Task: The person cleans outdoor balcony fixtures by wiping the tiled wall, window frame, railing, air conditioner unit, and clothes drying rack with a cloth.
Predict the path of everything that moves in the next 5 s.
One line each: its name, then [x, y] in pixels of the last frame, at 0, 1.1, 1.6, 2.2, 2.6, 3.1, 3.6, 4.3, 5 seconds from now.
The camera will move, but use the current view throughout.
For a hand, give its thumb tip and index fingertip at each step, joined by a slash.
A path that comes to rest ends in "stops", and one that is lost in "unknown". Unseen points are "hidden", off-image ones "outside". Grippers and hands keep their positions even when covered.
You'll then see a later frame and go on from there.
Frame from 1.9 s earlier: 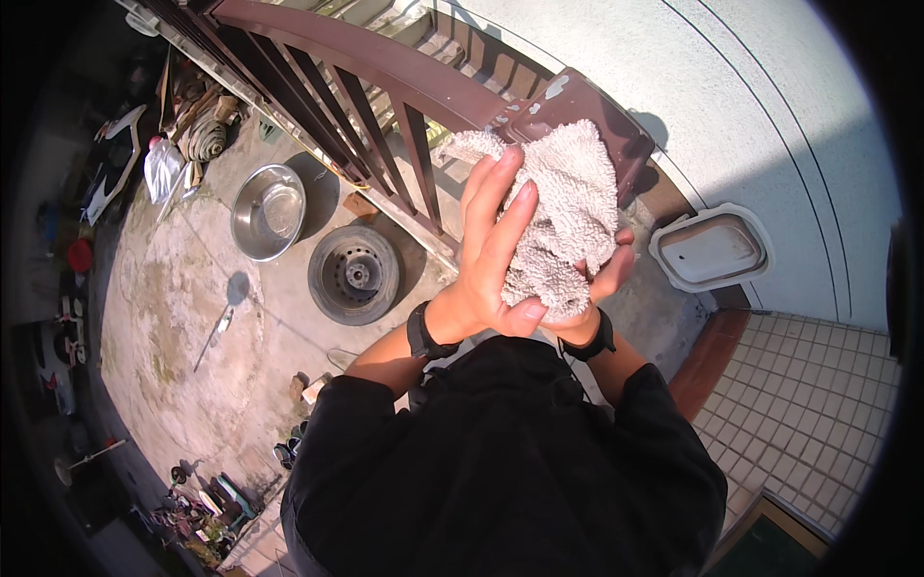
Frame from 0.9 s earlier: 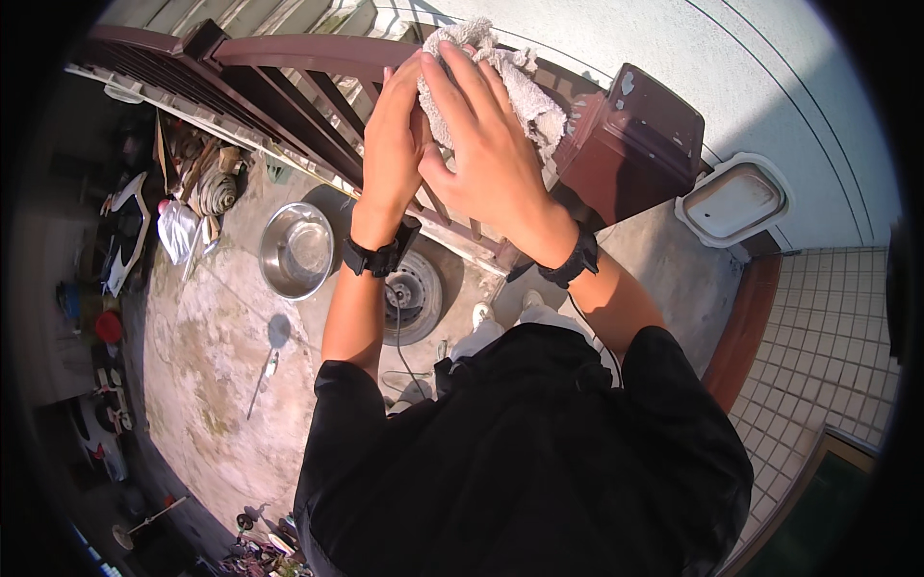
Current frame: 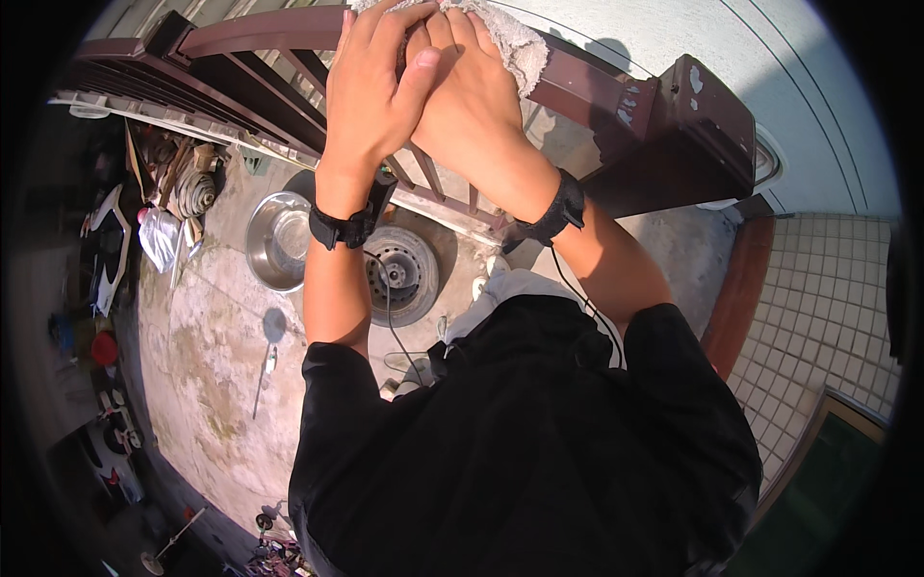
light grey terry cloth: [498, 40] [521, 36] [447, 31] [385, 85] [420, 27] [495, 74] [496, 120] [501, 135] [491, 128]
left hand: [442, 41]/outside [444, 11]/outside outside [398, 111]/[397, 33] [362, 16]/outside [480, 84]/[486, 43] [496, 159]/[487, 121] [506, 103]/[523, 116] [487, 129]/[499, 123]
right hand: [399, 70]/[415, 25] [417, 79]/[432, 34] [354, 96]/[369, 42] [386, 109]/[409, 51] [360, 78]/[392, 13] [486, 130]/[504, 75] [488, 158]/[526, 128] [481, 141]/[531, 110] [494, 166]/[522, 127]

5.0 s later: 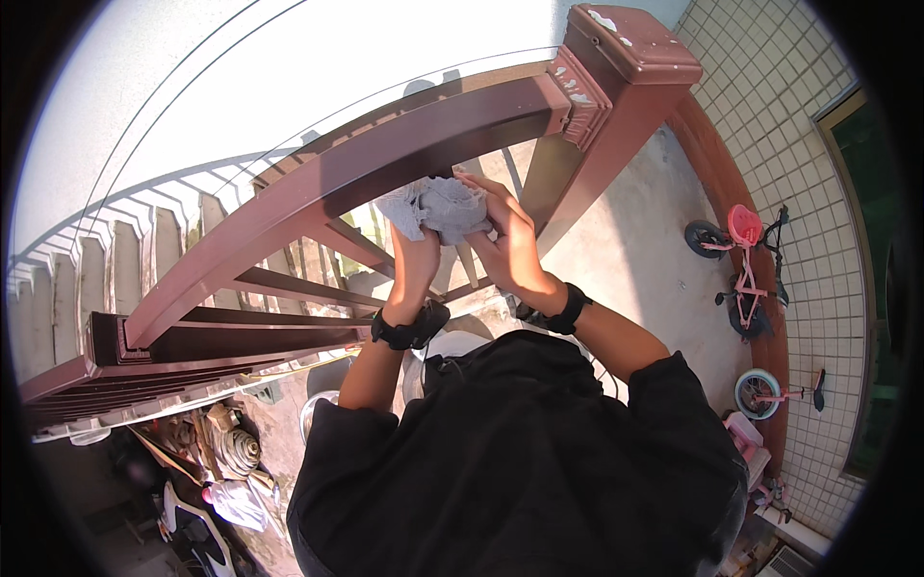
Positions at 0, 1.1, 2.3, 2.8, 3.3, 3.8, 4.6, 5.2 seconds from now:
light grey terry cloth: [437, 208] [548, 216] [543, 199] [576, 161] [526, 274] [469, 253] [405, 274] [419, 283]
left hand: [433, 212]/[437, 199] [548, 253]/[535, 191] [547, 258]/[561, 196] [588, 251]/[602, 169] [524, 315]/[535, 276] [466, 260]/[441, 225] [412, 274]/[350, 257] [411, 295]/[393, 263]
right hand: [470, 234]/[463, 185] [559, 225]/[566, 189] [525, 202]/[543, 168] [569, 159]/[572, 108] [516, 297]/[536, 246] [467, 276]/[493, 205] [421, 292]/[425, 212] [423, 302]/[418, 246]

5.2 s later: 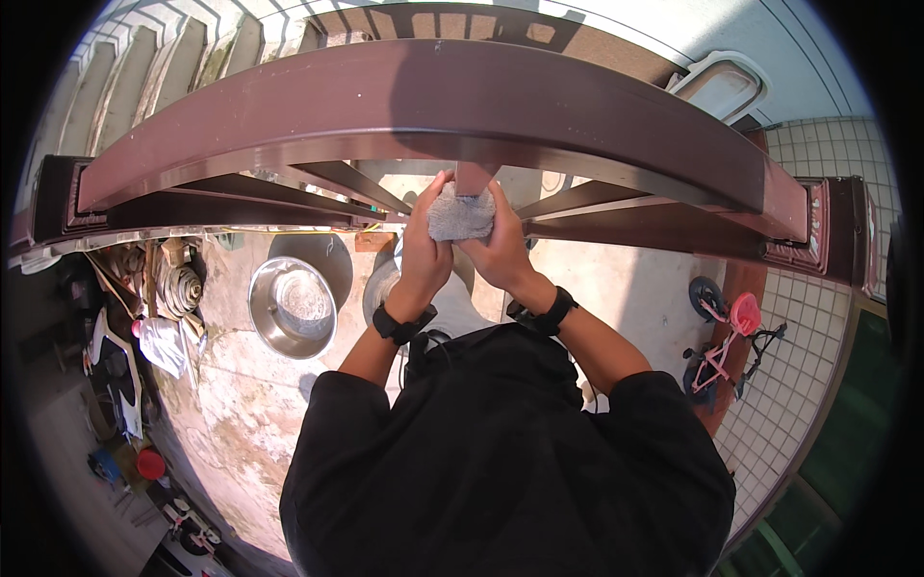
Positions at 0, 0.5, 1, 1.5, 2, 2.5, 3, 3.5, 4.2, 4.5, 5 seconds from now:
light grey terry cloth: [461, 215] [447, 214] [401, 266] [698, 213] [401, 156] [398, 111] [324, 36] [162, 159] [787, 193] [669, 175] [655, 124]
left hand: [445, 222]/[443, 181] [439, 216]/[440, 182] [411, 259]/[360, 228] [649, 213]/[706, 188] [375, 171]/[377, 113] [372, 148]/[375, 78] [275, 71]/[273, 10] [180, 172]/[159, 156] [748, 226]/[818, 204] [647, 228]/[698, 200] [691, 234]/[754, 170]
right hand: [456, 238]/[477, 175] [448, 242]/[473, 177] [426, 303]/[444, 199] [636, 239]/[726, 208] [449, 223]/[445, 123] [439, 205]/[449, 94] [351, 125]/[365, 5] [205, 194]/[200, 179] [720, 191]/[805, 205] [615, 205]/[676, 175] [560, 178]/[574, 118]

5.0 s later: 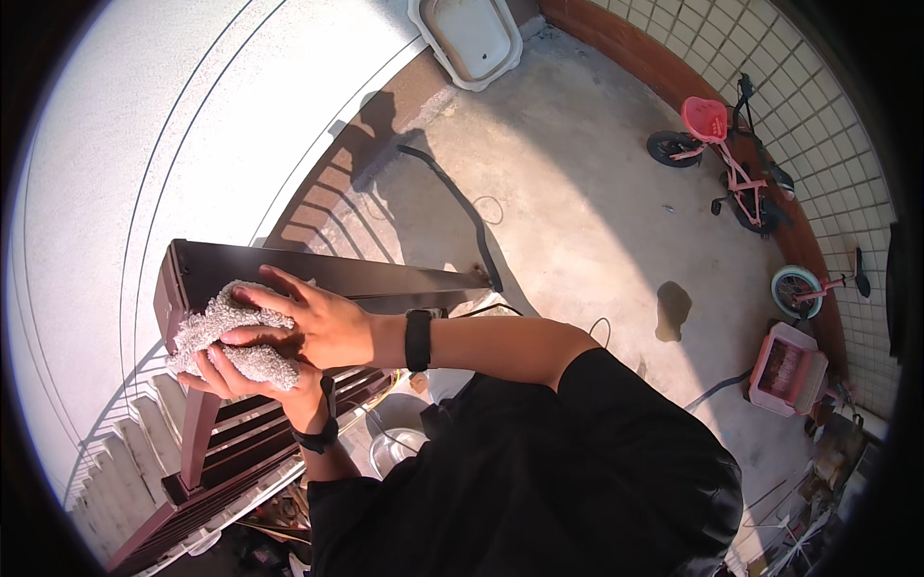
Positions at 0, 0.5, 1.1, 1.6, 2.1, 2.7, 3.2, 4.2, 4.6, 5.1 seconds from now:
light grey terry cloth: [235, 336] [380, 318] [625, 137] [607, 28] outside outside outside outside outside outside
left hand: [286, 353]/[212, 347] [397, 342]/[367, 326] [605, 115]/[609, 106] [609, 38]/[594, 20] outside outside outside outside outside outside
right hand: [291, 356]/[256, 339] [413, 347]/[387, 325] [632, 153]/[620, 144] [619, 38]/[610, 27] outside outside outside outside outside outside/[737, 0]

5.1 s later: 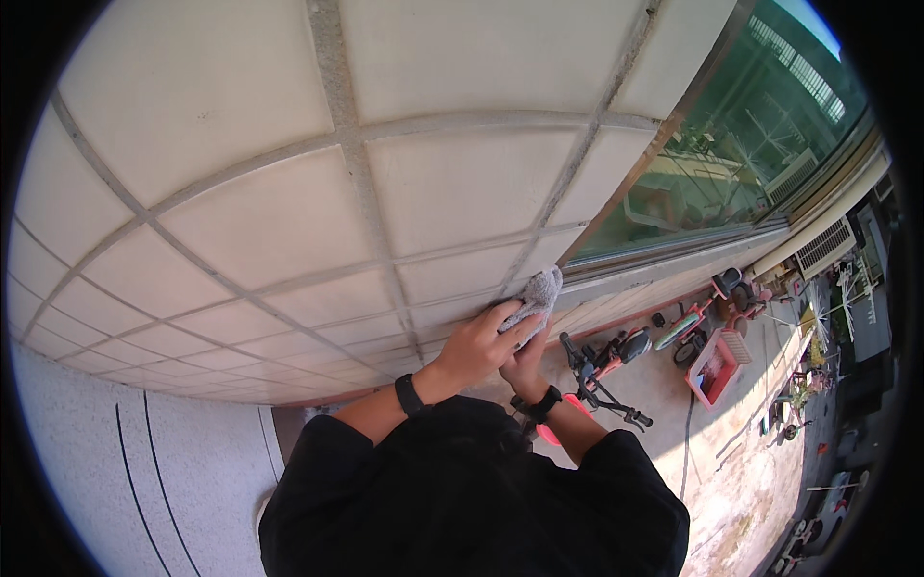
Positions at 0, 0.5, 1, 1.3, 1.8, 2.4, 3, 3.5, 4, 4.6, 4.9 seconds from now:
light grey terry cloth: [534, 300] [551, 264] [500, 318] [516, 306] [374, 359] [365, 339] [181, 370] [276, 382] [422, 350] [591, 234] [621, 224]
left hand: [510, 340]/[540, 316] [529, 326]/[553, 289] [483, 363]/[493, 326] [498, 354]/[512, 317] [362, 392]/[345, 369] [338, 380]/[323, 353] [179, 387]/[154, 377] [265, 397]/[250, 388] [405, 374]/[389, 349] [595, 328]/[599, 267] [627, 302]/[637, 247]
right hand: [497, 336]/[535, 304] [505, 295]/[540, 265] [480, 354]/[492, 328] [477, 334]/[505, 310] [364, 388]/[357, 373] [353, 372]/[361, 351] [192, 391]/[174, 386] [285, 405]/[261, 397] [433, 380]/[403, 364] [567, 264]/[596, 230] [604, 243]/[632, 224]

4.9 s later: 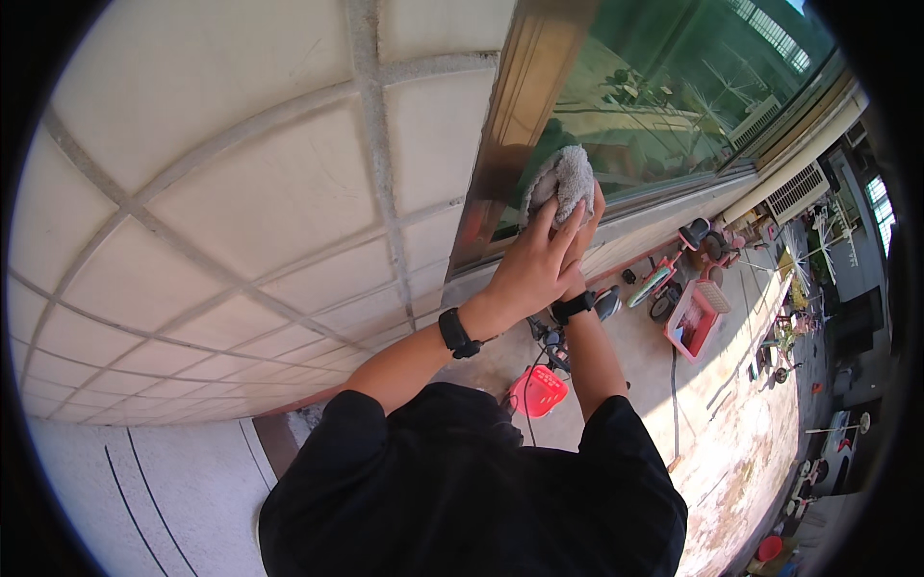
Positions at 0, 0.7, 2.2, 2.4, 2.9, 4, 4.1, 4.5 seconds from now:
light grey terry cloth: [563, 183] [516, 243] [510, 235] [503, 242] [571, 204] [529, 250] [513, 254] [458, 294]
left hand: [579, 268]/[581, 206] [541, 304]/[543, 258] [537, 287]/[539, 235] [517, 283]/[504, 226] [576, 245]/[577, 193] [558, 276]/[536, 247] [543, 283]/[521, 254] [475, 350]/[462, 296]
right hand: [547, 206]/[577, 182] [515, 278]/[522, 261] [514, 262]/[521, 241] [514, 250]/[514, 234] [581, 210]/[586, 203] [548, 272]/[546, 257] [536, 276]/[534, 263] [471, 322]/[469, 285]

